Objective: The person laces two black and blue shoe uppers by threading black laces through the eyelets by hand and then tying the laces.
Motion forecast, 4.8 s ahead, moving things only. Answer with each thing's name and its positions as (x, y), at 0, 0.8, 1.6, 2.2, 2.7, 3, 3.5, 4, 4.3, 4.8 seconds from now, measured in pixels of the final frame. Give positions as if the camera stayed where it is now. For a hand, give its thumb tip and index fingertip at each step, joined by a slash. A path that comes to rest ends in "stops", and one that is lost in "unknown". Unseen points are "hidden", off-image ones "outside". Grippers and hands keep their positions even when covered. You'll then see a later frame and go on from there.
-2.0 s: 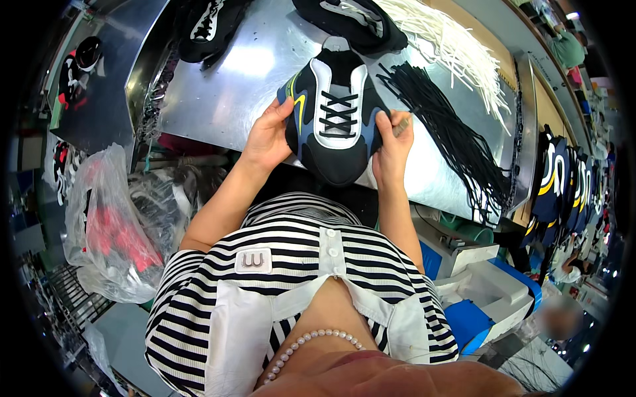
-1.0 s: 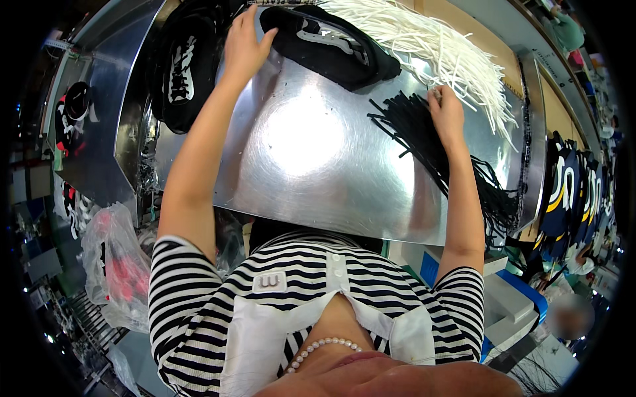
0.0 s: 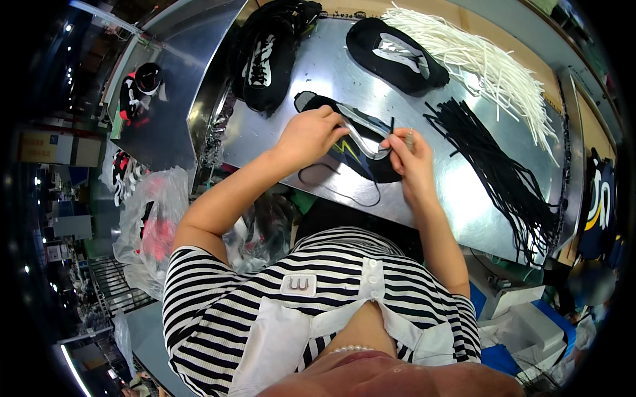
black and blue shoe upper: (356, 139) (381, 135) (372, 142) (368, 148) (371, 134) (383, 116) (374, 151) (372, 153) (374, 152) (378, 156)
black shoelace: (338, 189) (390, 179) (387, 176) (374, 176) (376, 167) (389, 161) (413, 195) (408, 141) (398, 146) (403, 158)
small lacing awl: (406, 142) (426, 157) (409, 157) (459, 159) (454, 150) (400, 174) (441, 190) (423, 146) (420, 161) (407, 169)
left hand: (343, 130)/(339, 123) (391, 136)/(401, 139) (389, 149)/(395, 146) (376, 143)/(379, 152) (375, 153)/(377, 142) (381, 136)/(390, 123) (373, 159)/(379, 150) (393, 162)/(387, 154) (394, 157)/(386, 151) (393, 166)/(397, 153)
right hand: (392, 136)/(393, 132) (407, 151)/(420, 143) (408, 161)/(409, 161) (429, 163)/(445, 145) (431, 145)/(434, 143) (379, 176)/(376, 180) (419, 187)/(416, 178) (402, 147)/(405, 136) (414, 160)/(417, 158) (406, 169)/(413, 164)

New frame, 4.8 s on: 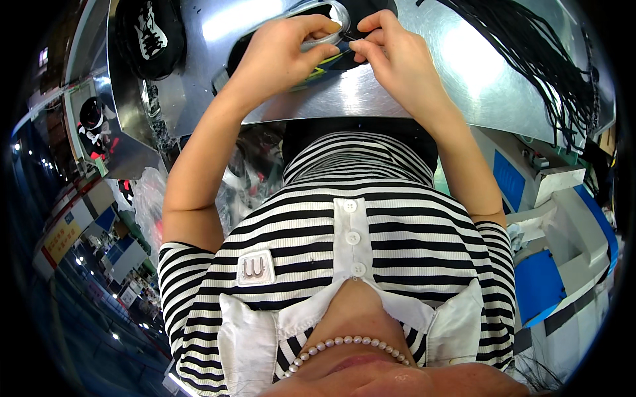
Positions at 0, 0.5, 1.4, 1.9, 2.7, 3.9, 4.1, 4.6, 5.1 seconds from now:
black and blue shoe upper: (313, 42) (301, 44) (315, 60) (323, 58) (337, 34) (331, 43) (327, 44) (331, 41) (328, 37)
black shoelace: (346, 30) (362, 70) (351, 79) (351, 80) (244, 30) (378, 61) (375, 67) (375, 62) (363, 54)
small lacing awl: (360, 42) (483, 20) (419, 43) (428, 40) (454, 34) (394, 36) (388, 39) (378, 35) (402, 7)
left hand: (335, 45)/(335, 27) (317, 66)/(320, 60) (337, 80)/(339, 79) (333, 60)/(336, 55) (152, 51)/(152, 47) (355, 28)/(351, 41) (352, 35)/(347, 47) (352, 41)/(352, 47) (336, 29)/(336, 46)
right hand: (357, 43)/(366, 33) (446, 19)/(462, 7) (374, 47)/(407, 31) (388, 41)/(414, 38) (422, 32)/(443, 37) (361, 47)/(377, 17) (358, 52)/(374, 21) (379, 43)/(379, 32) (401, 11)/outside

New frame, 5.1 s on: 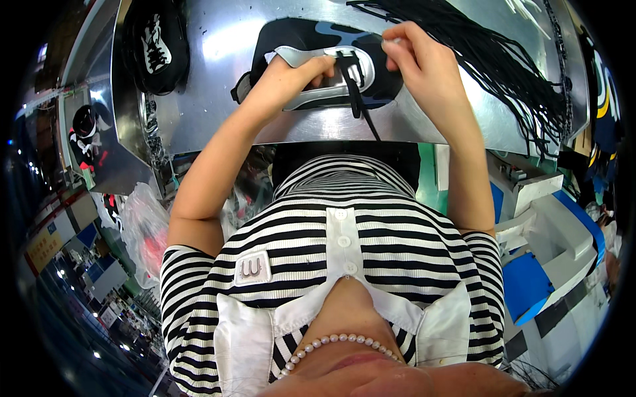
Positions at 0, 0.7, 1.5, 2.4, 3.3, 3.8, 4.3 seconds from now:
black and blue shoe upper: (323, 67) (320, 63) (319, 66) (321, 70) (324, 90) (307, 98) (302, 93)
black shoelace: (353, 84) (288, 42) (337, 58) (340, 62) (334, 92) (334, 96) (329, 99)
small lacing awl: (390, 42) (368, 27) (346, 86) (346, 84) (353, 86) (345, 71) (341, 84)
left hand: (331, 61)/(329, 77) (116, 89)/(120, 63) (319, 76)/(310, 62) (323, 84)/(314, 72) (324, 111)/(325, 108) (311, 95)/(293, 57) (310, 90)/(298, 65)
right hand: (388, 46)/(387, 34) (367, 35)/(370, 31) (349, 93)/(352, 80) (349, 90)/(355, 83) (341, 89)/(335, 76) (325, 81)/(322, 77) (335, 87)/(338, 82)

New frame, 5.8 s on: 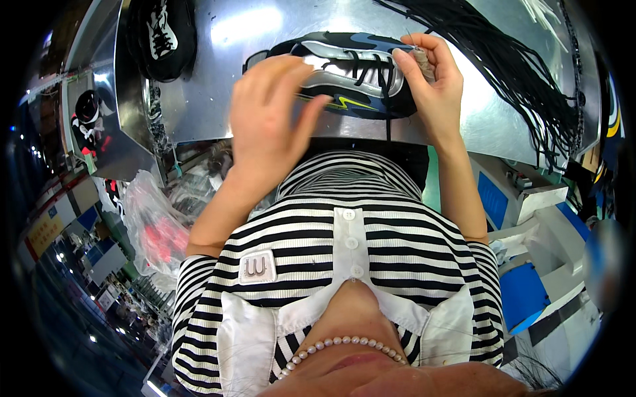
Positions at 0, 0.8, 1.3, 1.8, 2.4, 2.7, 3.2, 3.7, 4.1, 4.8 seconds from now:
black and blue shoe upper: (338, 75) (340, 62) (343, 30) (338, 58) (341, 57) (343, 58) (347, 62) (342, 52) (332, 65) (341, 84)
black shoelace: (366, 69) (373, 52) (375, 35) (369, 46) (372, 47) (373, 48) (374, 63) (364, 89) (363, 95) (364, 83)
small lacing awl: (420, 62) (413, 76) (400, 60) (410, 59) (409, 53) (389, 84) (385, 76) (360, 62) (378, 57) (407, 59)
left hand: (322, 95)/(316, 62) (357, 72)/(343, 54) (359, 65)/(355, 51) (350, 67)/(347, 53) (364, 72)/(351, 57) (363, 72)/(348, 59) (367, 89)/(358, 78) (355, 87)/(352, 80) (352, 90)/(351, 82) (351, 67)/(332, 41)
right hand: (395, 51)/(398, 43) (388, 86)/(396, 80) (373, 62)/(374, 64) (382, 60)/(383, 51) (387, 53)/(399, 42) (387, 86)/(393, 82) (375, 80)/(387, 78) (379, 72)/(369, 53) (363, 69)/(363, 54) (379, 64)/(377, 55)

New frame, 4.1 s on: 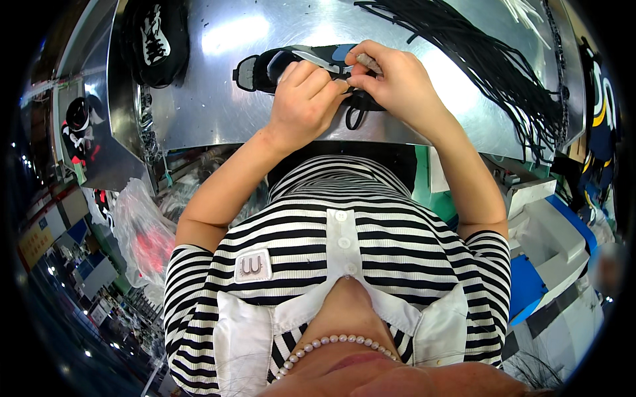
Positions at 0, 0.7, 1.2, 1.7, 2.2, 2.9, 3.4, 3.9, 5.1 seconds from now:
black and blue shoe upper: (323, 71) (332, 90) (324, 87) (326, 83) (332, 86) (337, 85) (345, 71) (341, 66) (340, 84)
black shoelace: (353, 99) (354, 88) (358, 89) (357, 92) (353, 89) (352, 67) (354, 66) (356, 60) (355, 70)
small lacing awl: (367, 63) (395, 64) (377, 61) (375, 77) (404, 72) (367, 89) (374, 138) (406, 111) (387, 75)
left hand: (342, 95)/(341, 87) (341, 73)/(322, 48) (344, 80)/(327, 59) (341, 81)/(329, 59) (334, 81)/(328, 52) (339, 65)/(348, 61) (336, 36)/(344, 37) (329, 73)/(313, 29) (342, 99)/(336, 81)
right hand: (352, 75)/(352, 60) (367, 69)/(366, 61) (359, 66)/(359, 57) (363, 83)/(370, 76) (385, 73)/(387, 67) (361, 87)/(352, 70) (345, 127)/(342, 113) (374, 111)/(373, 94) (359, 70)/(364, 68)

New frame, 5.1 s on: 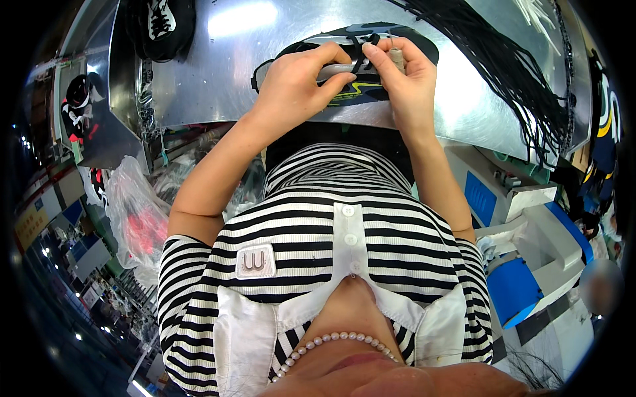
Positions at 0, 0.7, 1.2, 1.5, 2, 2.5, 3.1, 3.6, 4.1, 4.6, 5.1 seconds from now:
black and blue shoe upper: (348, 65) (350, 62) (355, 74) (355, 74) (353, 75) (355, 76) (364, 74) (370, 77) (415, 68) (382, 72) (398, 105)
black shoelace: (364, 52) (370, 55) (386, 69) (379, 73) (379, 73) (377, 74) (376, 69) (379, 82) (409, 68) (382, 72) (376, 104)
small lacing awl: (396, 59) (372, 88) (434, 54) (422, 46) (408, 61) (402, 60) (384, 87) (462, 62) (473, 53) (481, 92) (463, 107)
left hand: (349, 79)/(343, 61) (349, 82)/(353, 64) (350, 93)/(359, 77) (339, 116)/(321, 100) (358, 48)/(352, 59) (359, 49)/(361, 59) (367, 52)/(351, 67) (375, 55)/(361, 67) (345, 47)/(354, 41) (312, 59)/(329, 50) (333, 102)/(331, 77)
right hand: (368, 51)/(373, 50) (367, 83)/(373, 88) (418, 64)/(416, 58) (407, 40)/(410, 37) (387, 57)/(385, 50) (380, 65)/(384, 60) (378, 91)/(380, 83) (437, 57)/(434, 56) (462, 48)/(443, 31) (447, 69)/(469, 86) (432, 91)/(448, 102)

